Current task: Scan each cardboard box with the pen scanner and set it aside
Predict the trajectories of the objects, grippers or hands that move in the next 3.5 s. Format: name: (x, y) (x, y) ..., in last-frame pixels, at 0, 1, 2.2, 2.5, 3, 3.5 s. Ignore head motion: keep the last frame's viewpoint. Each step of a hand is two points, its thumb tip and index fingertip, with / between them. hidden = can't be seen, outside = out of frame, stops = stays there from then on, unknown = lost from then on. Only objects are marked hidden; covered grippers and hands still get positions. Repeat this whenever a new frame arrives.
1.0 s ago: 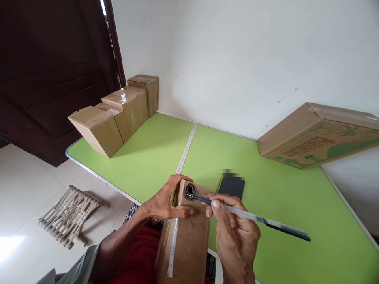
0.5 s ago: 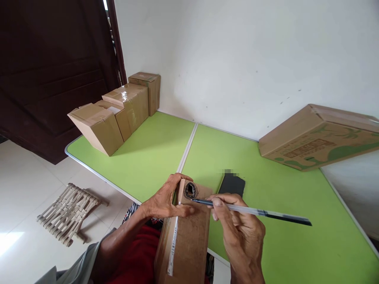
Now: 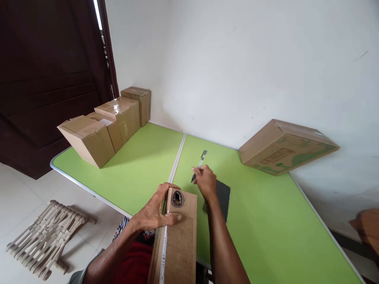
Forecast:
black and white pen: (199, 166) (197, 175) stops
smartphone: (221, 199) (221, 198) (187, 240) (186, 239) (224, 241) (223, 201)
long flat cardboard box with a hole: (176, 239) (177, 235) (157, 271) (158, 276) (174, 246) (176, 243)
left hand: (180, 218)/(180, 192) (181, 213)/(179, 190) (180, 229)/(181, 187) (179, 234)/(183, 189) (181, 215)/(180, 192) (180, 212)/(179, 191)
right hand: (193, 166)/(195, 170) (208, 198)/(224, 203) (200, 230)/(168, 226) (199, 229)/(168, 224) (238, 229)/(203, 219) (226, 194)/(220, 198)

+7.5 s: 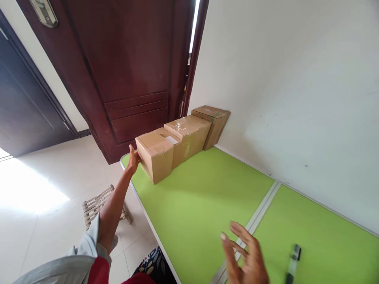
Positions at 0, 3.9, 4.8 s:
taped cardboard box with a torn corner: (154, 156) outside outside
left hand: (130, 141)/(148, 149) outside/(200, 244) outside

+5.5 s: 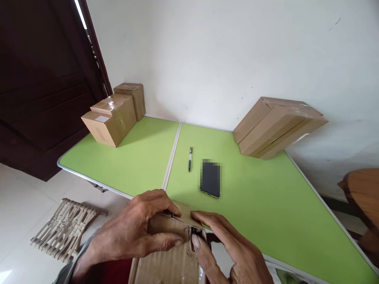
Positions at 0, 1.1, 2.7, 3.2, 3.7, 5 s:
smartphone: (210, 178) (210, 178) (210, 178) (210, 178) (210, 178) (243, 223)
taped cardboard box with a torn corner: (170, 251) (166, 248) (164, 265) (166, 248) (169, 240) (163, 259)
left hand: (180, 243)/(181, 223) (176, 227)/(171, 226) (173, 238)/(179, 218) (168, 239)/(179, 220) (166, 239)/(178, 222) (158, 215)/(170, 207)
right hand: (194, 236)/(188, 211) (184, 159)/(187, 163) unknown

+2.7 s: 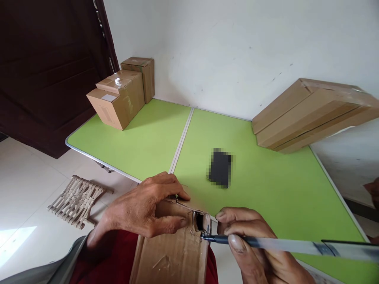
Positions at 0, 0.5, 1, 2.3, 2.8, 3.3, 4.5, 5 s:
black and white pen: hidden (204, 146) (200, 148) (198, 151) stops
smartphone: (220, 168) (220, 168) (220, 168) (263, 217) (262, 233) (261, 251) (214, 164) (215, 159)
taped cardboard box with a torn corner: (173, 248) (177, 236) (181, 229) (175, 255) (168, 257) (176, 257) (171, 236) (276, 226)
left hand: (183, 224)/(190, 206) (178, 224)/(190, 207) (175, 225)/(190, 210) (169, 202)/(180, 193) (168, 203)/(179, 195) (168, 204)/(180, 195) (128, 194)/(171, 183) unknown

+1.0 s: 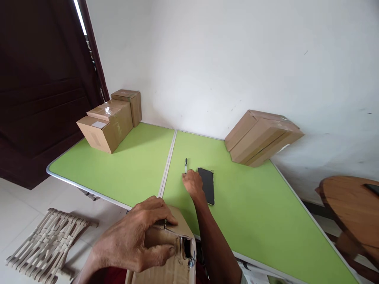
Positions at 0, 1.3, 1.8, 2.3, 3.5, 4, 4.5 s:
smartphone: (207, 185) (239, 231) (240, 246) (241, 265) (199, 183) (200, 178) (200, 178)
taped cardboard box with a torn corner: (169, 252) (165, 282) outside (165, 283) (160, 262) (248, 238) (306, 222)
left hand: (166, 252)/(178, 233) (158, 226)/(169, 217) (158, 227)/(168, 218) (158, 229)/(169, 219) (119, 223)/(160, 206) unknown
right hand: (180, 176)/(184, 176) (242, 247)/(221, 235) unknown

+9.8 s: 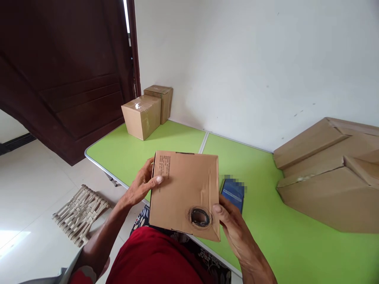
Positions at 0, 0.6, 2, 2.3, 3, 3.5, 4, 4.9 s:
black and white pen: (212, 174) (212, 174) (212, 174) (212, 180) (249, 240) (229, 242) (253, 213) (210, 172)
small cardboard box with a white label: (185, 194) (197, 182) (193, 257) (191, 253) (192, 258) (192, 258) (199, 259) (193, 244)
left hand: (162, 175)/(164, 158) (163, 192)/(161, 180) (180, 214)/(183, 199) (181, 213)/(178, 203) (185, 241)/(184, 197) (191, 242)/(189, 199) (190, 242)/(188, 200) (183, 231)/(179, 193)
right hand: (211, 202)/(198, 188) (216, 201)/(219, 182) (197, 213)/(198, 206) (209, 185)/(213, 192) (216, 223)/(212, 218) (199, 227)/(196, 222) (225, 204)/(222, 207) (212, 179)/(222, 181)

